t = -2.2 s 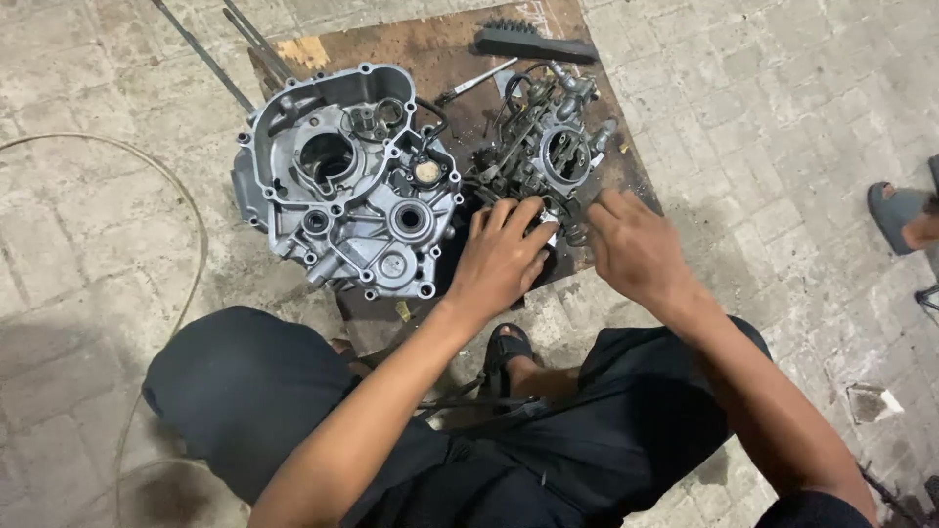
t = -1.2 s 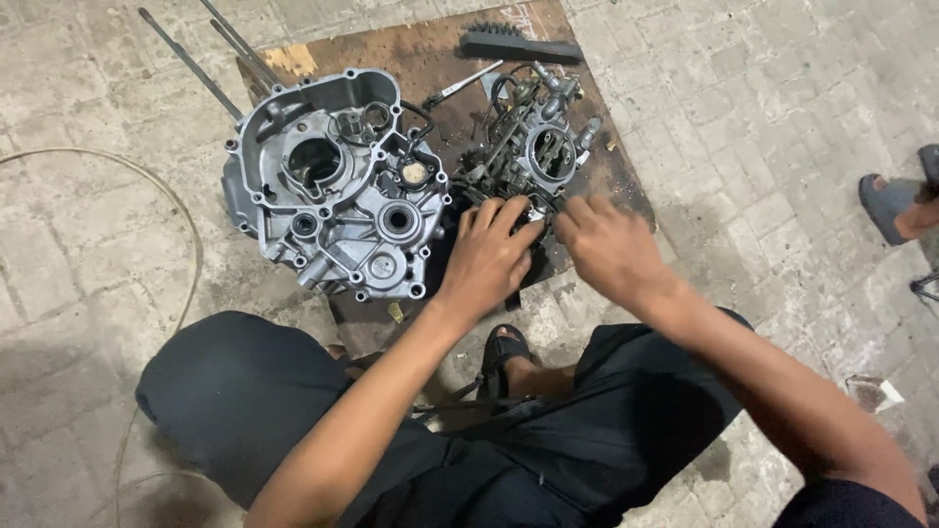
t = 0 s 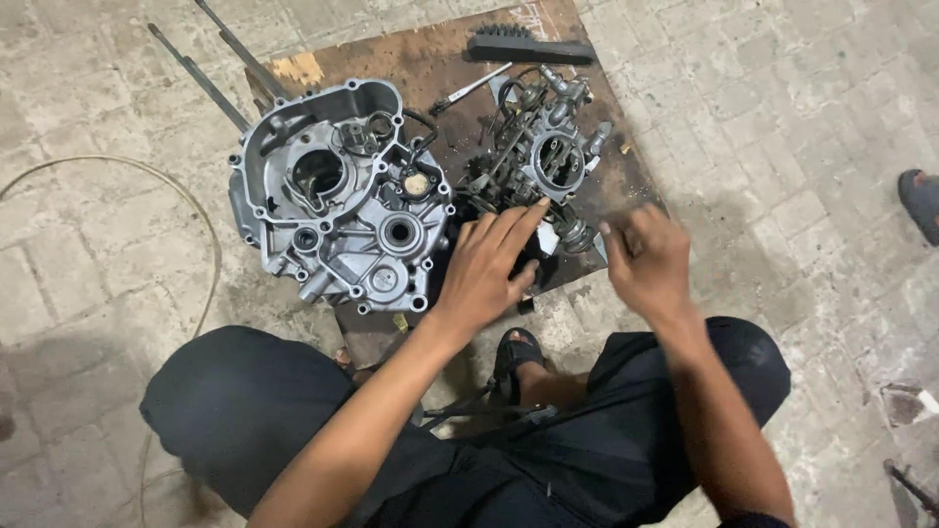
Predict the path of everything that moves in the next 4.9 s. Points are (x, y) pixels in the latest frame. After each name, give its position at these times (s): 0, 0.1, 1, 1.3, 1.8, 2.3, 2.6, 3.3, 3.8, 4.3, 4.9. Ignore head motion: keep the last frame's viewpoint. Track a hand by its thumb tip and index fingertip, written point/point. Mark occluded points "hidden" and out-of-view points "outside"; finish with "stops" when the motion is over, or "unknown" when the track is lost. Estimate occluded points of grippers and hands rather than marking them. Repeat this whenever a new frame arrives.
left hand: (535, 262)/(548, 199) (538, 263)/(548, 203) (524, 253)/(533, 197) (516, 253)/(531, 192) (516, 250)/(530, 195) (515, 247)/(529, 194) (516, 247)/(529, 193) (522, 249)/(531, 195) stops
right hand: (604, 223)/(612, 235) (604, 227)/(611, 242) (539, 250)/(546, 241) (525, 273)/(547, 220) (520, 290)/(547, 224) (524, 290)/(549, 240) (519, 290)/(545, 227) (528, 289)/(550, 224) (534, 277)/(548, 237) (512, 298)/(544, 236) (542, 250)/(545, 232)

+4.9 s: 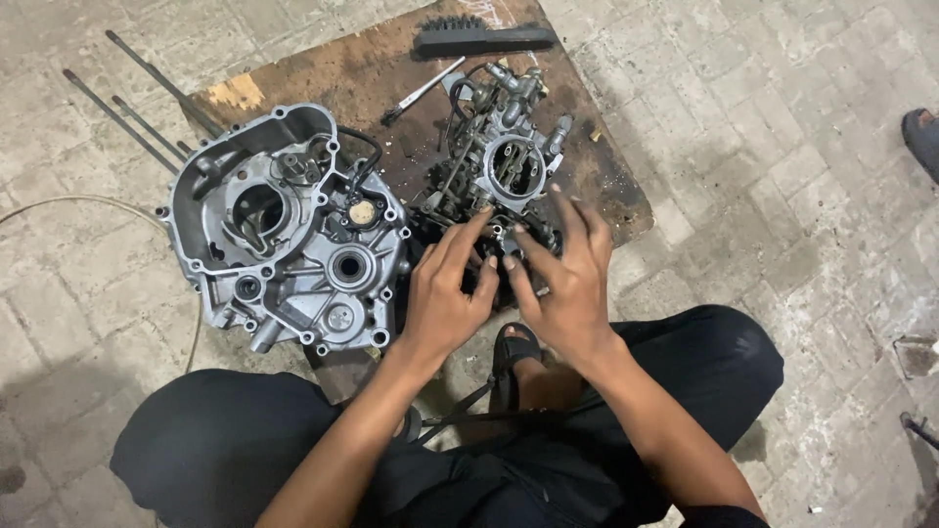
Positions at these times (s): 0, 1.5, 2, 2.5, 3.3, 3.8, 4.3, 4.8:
right hand: (507, 258)/(509, 238) (495, 305)/(508, 236) (487, 306)/(505, 239) (498, 300)/(504, 234) (512, 245)/(518, 246) (513, 227)/(529, 253) (504, 250)/(509, 235) (495, 274)/(501, 233)

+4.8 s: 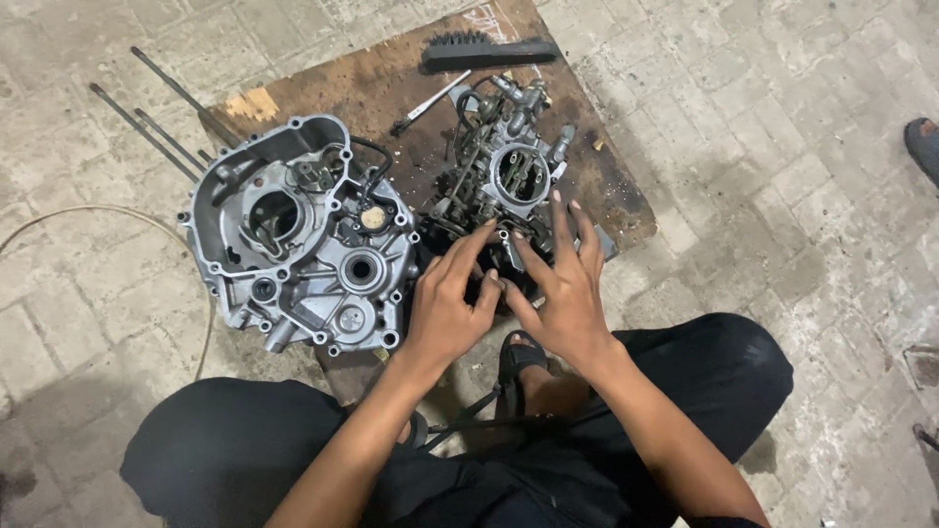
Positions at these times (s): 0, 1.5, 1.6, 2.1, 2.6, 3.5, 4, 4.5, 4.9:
small folded sandpaper scrap: (515, 252) (517, 256) hidden hidden hidden hidden (518, 260) (580, 237) (545, 229)
left hand: (491, 272)/(495, 219) (490, 273)/(498, 224) (491, 276)/(499, 224) (493, 279)/(502, 229) (495, 282)/(505, 232) (490, 282)/(499, 238) (490, 283)/(500, 238) (495, 283)/(504, 240) (493, 297)/(504, 248)
right hand: (505, 277)/(511, 238) (502, 301)/(518, 249) (503, 306)/(519, 255) (499, 305)/(518, 241) (493, 305)/(514, 241) (494, 303)/(509, 243) (511, 273)/(510, 266) (574, 234)/(577, 232) (543, 230)/(548, 224)

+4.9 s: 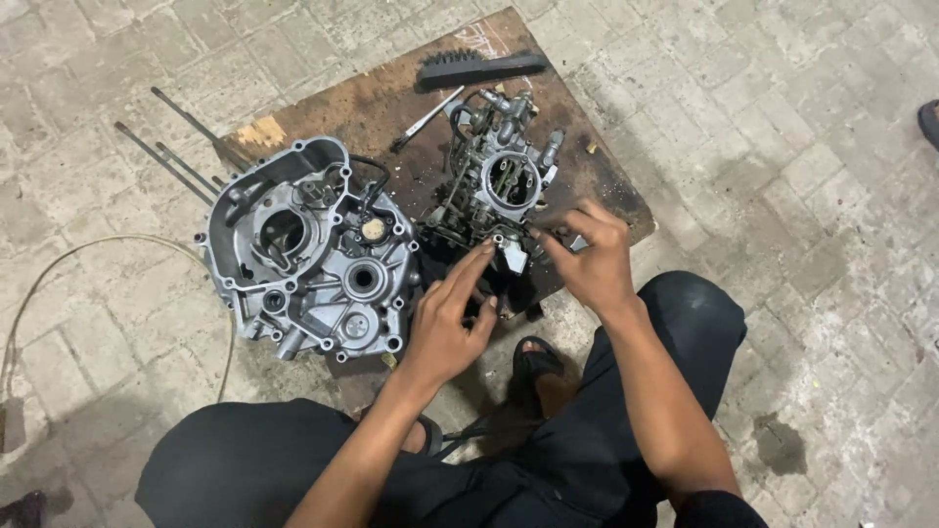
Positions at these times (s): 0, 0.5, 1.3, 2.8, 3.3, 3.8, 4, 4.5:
small white-handled paintbrush: (427, 117) (427, 117) (427, 117) (427, 117) (427, 117) (427, 117) (436, 116) (411, 133)
small folded sandpaper scrap: (531, 227) (535, 225) (531, 223) (545, 199) stops
left hand: (489, 297)/(495, 249) (492, 300)/(496, 247) (495, 301)/(497, 247) (507, 304)/(504, 250) (505, 272)/(505, 246) (431, 149)/(432, 138) (408, 140)/(401, 129) (394, 156)/(381, 138)
right hand: (534, 230)/(536, 223) (539, 226)/(536, 220) (533, 229)/(536, 220) (547, 203)/(546, 199) (594, 199)/(596, 180) (576, 201)/(576, 188) (586, 188)/(585, 182) (593, 191)/(592, 184)

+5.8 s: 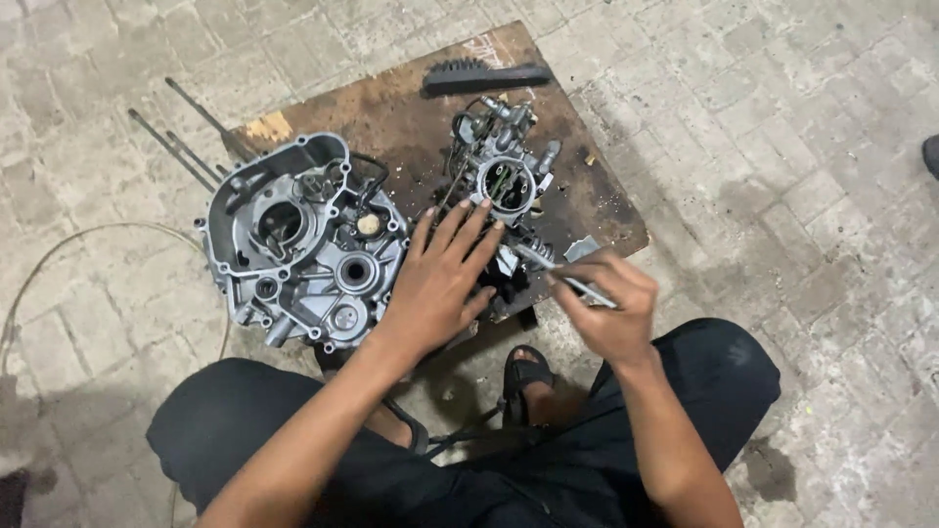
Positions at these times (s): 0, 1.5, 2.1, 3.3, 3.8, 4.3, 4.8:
small white-handled paintbrush: (562, 274) (554, 294) (559, 289) (576, 291) (570, 308) (557, 292) (573, 298)
left hand: (485, 290)/(501, 224) (475, 289)/(476, 211) stops
right hand: (554, 273)/(556, 271) (546, 278)/(532, 268) (546, 268)/(530, 267) (562, 273)/(539, 273) (552, 280)/(533, 289) (537, 280)/(525, 295) (552, 279)/(536, 289)

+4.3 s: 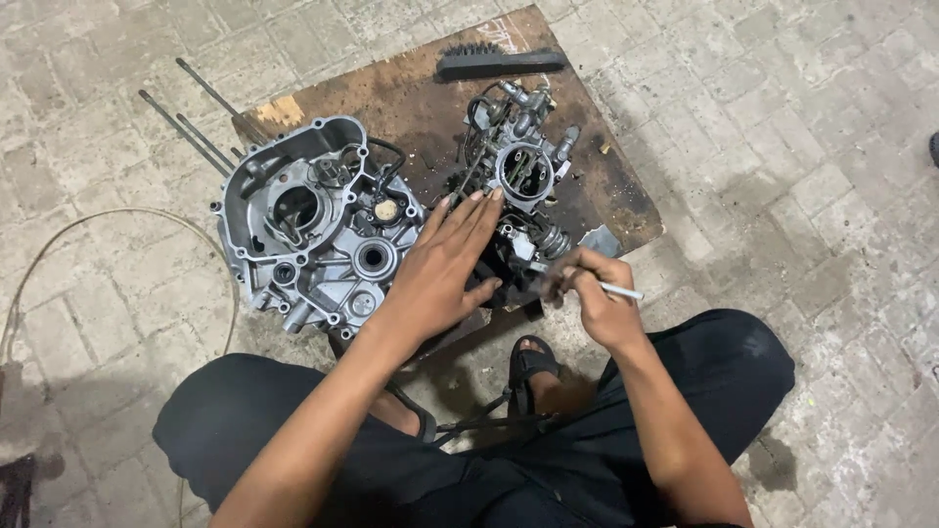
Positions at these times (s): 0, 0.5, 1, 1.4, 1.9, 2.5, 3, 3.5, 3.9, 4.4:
small white-handled paintbrush: (587, 280) (604, 287) (599, 289) (634, 239) (562, 193) stops
left hand: (494, 284)/(499, 192) (494, 286)/(502, 195) (496, 279)/(503, 210) (444, 218)/(448, 214) (377, 172)/(382, 164) (348, 229)/(356, 217) (361, 229)/(357, 221) (521, 320)/(519, 316) (528, 320)/(528, 322) (527, 322)/(528, 307)
right hand: (563, 268)/(550, 284) (579, 268)/(561, 277) (573, 276)/(560, 280) (627, 226)/(611, 201) (571, 212)/(583, 183) (607, 228)/(604, 237) (597, 232)/(597, 244) (527, 323)/(528, 306) (536, 322)/(535, 326) (537, 316)/(536, 304)

